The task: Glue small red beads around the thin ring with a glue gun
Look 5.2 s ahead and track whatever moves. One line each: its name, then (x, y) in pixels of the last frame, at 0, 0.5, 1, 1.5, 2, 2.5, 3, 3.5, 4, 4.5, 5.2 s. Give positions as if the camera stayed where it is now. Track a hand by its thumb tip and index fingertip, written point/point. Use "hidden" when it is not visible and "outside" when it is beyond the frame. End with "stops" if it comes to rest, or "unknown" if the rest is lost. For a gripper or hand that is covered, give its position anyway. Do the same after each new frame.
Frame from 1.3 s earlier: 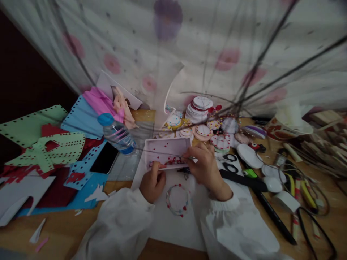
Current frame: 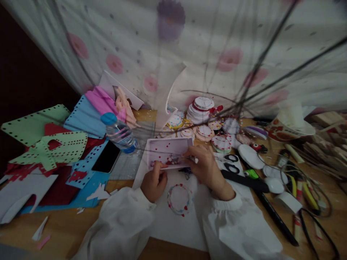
teal tweezers: (190, 158) (192, 159) (190, 159) (202, 152) (207, 182) (200, 184) (198, 186) (200, 187) (200, 186) (199, 187) (181, 192)
left hand: (165, 174)/(167, 169) (165, 174)/(167, 170) (165, 175)/(167, 169) (165, 173)/(167, 158) (169, 171)/(171, 172) (174, 177)/(175, 177) (175, 179)/(175, 178) (176, 179)/(176, 179) (176, 180)/(176, 180) (176, 179)/(177, 180) (181, 190)/(180, 194)
right hand: (189, 157)/(187, 159) (189, 157)/(189, 159) (188, 157)/(186, 159) (192, 151)/(195, 153) (198, 177)/(204, 180) (194, 183)/(199, 186) (191, 185)/(196, 189) (193, 184)/(197, 188) (193, 185)/(198, 189) (193, 186)/(198, 190) (191, 199)/(189, 205)

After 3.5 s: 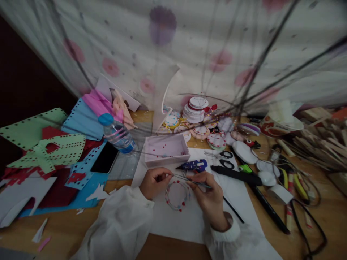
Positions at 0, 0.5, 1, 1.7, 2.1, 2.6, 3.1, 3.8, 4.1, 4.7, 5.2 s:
teal tweezers: (195, 182) (195, 182) (194, 182) (178, 187) (160, 189) (156, 193) stops
left hand: (173, 176)/(173, 177) (173, 177)/(173, 178) (173, 177)/(174, 177) (177, 186)/(177, 190) (163, 170)/(162, 181) (166, 178)/(155, 183) stops
right hand: (189, 180)/(193, 183) (189, 180)/(193, 184) (189, 181)/(194, 185) (187, 193)/(184, 199) (195, 186)/(188, 179) (196, 173)/(205, 170) (194, 176)/(206, 169) stops

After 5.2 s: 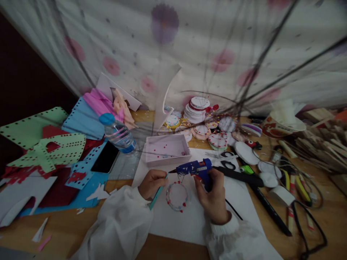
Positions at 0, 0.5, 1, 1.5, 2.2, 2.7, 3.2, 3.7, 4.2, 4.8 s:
teal tweezers: (157, 194) (160, 193) (175, 195) (201, 188) (200, 190) (199, 190) (205, 189) (195, 185) (193, 185) (198, 182)
thin beaded ring: (177, 196) (177, 196) (177, 196) (177, 196) (179, 196) (179, 196) (176, 196) (173, 205) stops
left hand: (168, 181)/(157, 185) (168, 179)/(159, 185) (171, 173)/(175, 185) (175, 179)/(171, 192) (178, 198)/(175, 203) (178, 200)/(175, 203) (172, 188)/(166, 194) (167, 192)/(161, 195) (168, 195)/(161, 196) (170, 194)/(162, 196)
right hand: (196, 178)/(206, 171) (198, 172)/(208, 167) (187, 195)/(183, 186) (197, 188)/(197, 183) (193, 185)/(194, 184) (193, 186)/(194, 185) (200, 183)/(200, 183) (194, 181)/(195, 180) (192, 180)/(194, 180) (197, 178)/(198, 178)

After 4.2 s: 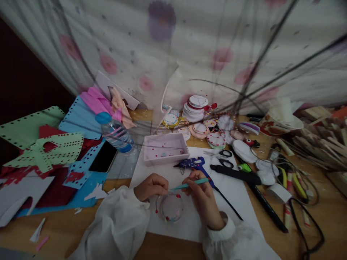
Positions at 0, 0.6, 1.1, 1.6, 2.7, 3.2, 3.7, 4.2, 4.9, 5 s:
teal tweezers: (191, 184) (196, 181) (204, 179) (210, 179) (224, 151) (186, 144) (197, 146) (206, 173) (196, 178) (195, 178)
thin beaded ring: (170, 205) (170, 205) (175, 196) (180, 200) stops
left hand: (166, 194)/(159, 195) (168, 193)/(160, 195) (173, 192)/(167, 198) (160, 167)/(163, 159) (169, 181)/(165, 159) (168, 181)/(166, 160) (168, 183)/(172, 167) (172, 185)/(175, 184) (171, 177)/(174, 180) (171, 177)/(173, 181)
right hand: (190, 179)/(192, 179) (194, 177)/(196, 177) (202, 174)/(204, 177) (208, 175)/(210, 176) (215, 147)/(218, 149) (182, 145)/(182, 145) (190, 145)/(192, 146) (199, 172)/(200, 171) (190, 177)/(191, 178) (189, 177)/(190, 178)

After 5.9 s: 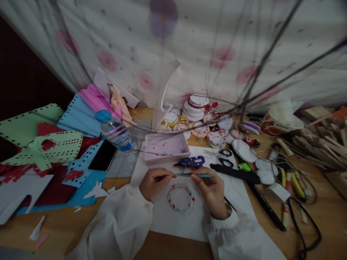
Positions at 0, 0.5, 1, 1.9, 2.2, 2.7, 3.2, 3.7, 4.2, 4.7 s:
teal tweezers: (196, 176) (196, 175) (182, 177) (158, 194) (158, 196) (157, 196) (157, 197) (157, 197) (157, 196) (167, 191)
blue hot glue gun: (194, 162) (194, 162) (194, 162) (194, 164) (199, 163) (197, 165) (196, 165) (196, 165) (201, 165) (196, 162)
left hand: (172, 175)/(176, 177) (172, 176)/(176, 178) (174, 175)/(176, 185) (165, 175)/(162, 184) (166, 178)/(162, 187) (167, 180)/(162, 187) (167, 179)/(162, 187) (168, 179)/(161, 187) (167, 180)/(162, 187) (167, 170)/(169, 181)
right hand: (192, 175)/(194, 175) (193, 175)/(194, 175) (192, 183)/(189, 184) (194, 172)/(202, 167) (197, 173)/(208, 167) (197, 175)/(206, 171) (197, 176)/(205, 171) (198, 176)/(205, 171) (200, 173)/(209, 168) (197, 182)/(196, 176)

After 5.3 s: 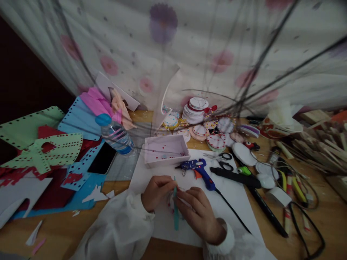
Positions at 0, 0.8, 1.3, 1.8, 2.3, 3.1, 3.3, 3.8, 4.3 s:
teal tweezers: (176, 206) (205, 181) (203, 182) (201, 182) (201, 181) (198, 180) (199, 179) (202, 179) (209, 191)
thin beaded ring: (173, 202) (182, 202) (181, 200) (180, 201) (180, 201) (180, 201) (179, 202) (178, 202) (178, 209)
black smartphone: (102, 158) (102, 158) (102, 158) (102, 158) (102, 158) (102, 158) (102, 158) (102, 158) (103, 151)
left hand: (178, 183)/(179, 194) (177, 195)/(175, 197) (177, 192)/(174, 197) (177, 193)/(175, 197) (177, 193)/(174, 198) (178, 195)/(176, 200) (178, 194)/(176, 199) (174, 186)/(172, 197) (109, 156)/(100, 150)
right hand: (182, 203)/(175, 202) (202, 181)/(203, 180) (199, 183)/(200, 181) (197, 183)/(198, 180) (198, 183)/(199, 180) (196, 179)/(197, 179) (197, 178)/(197, 177) (201, 177)/(201, 177) (206, 191)/(205, 189)

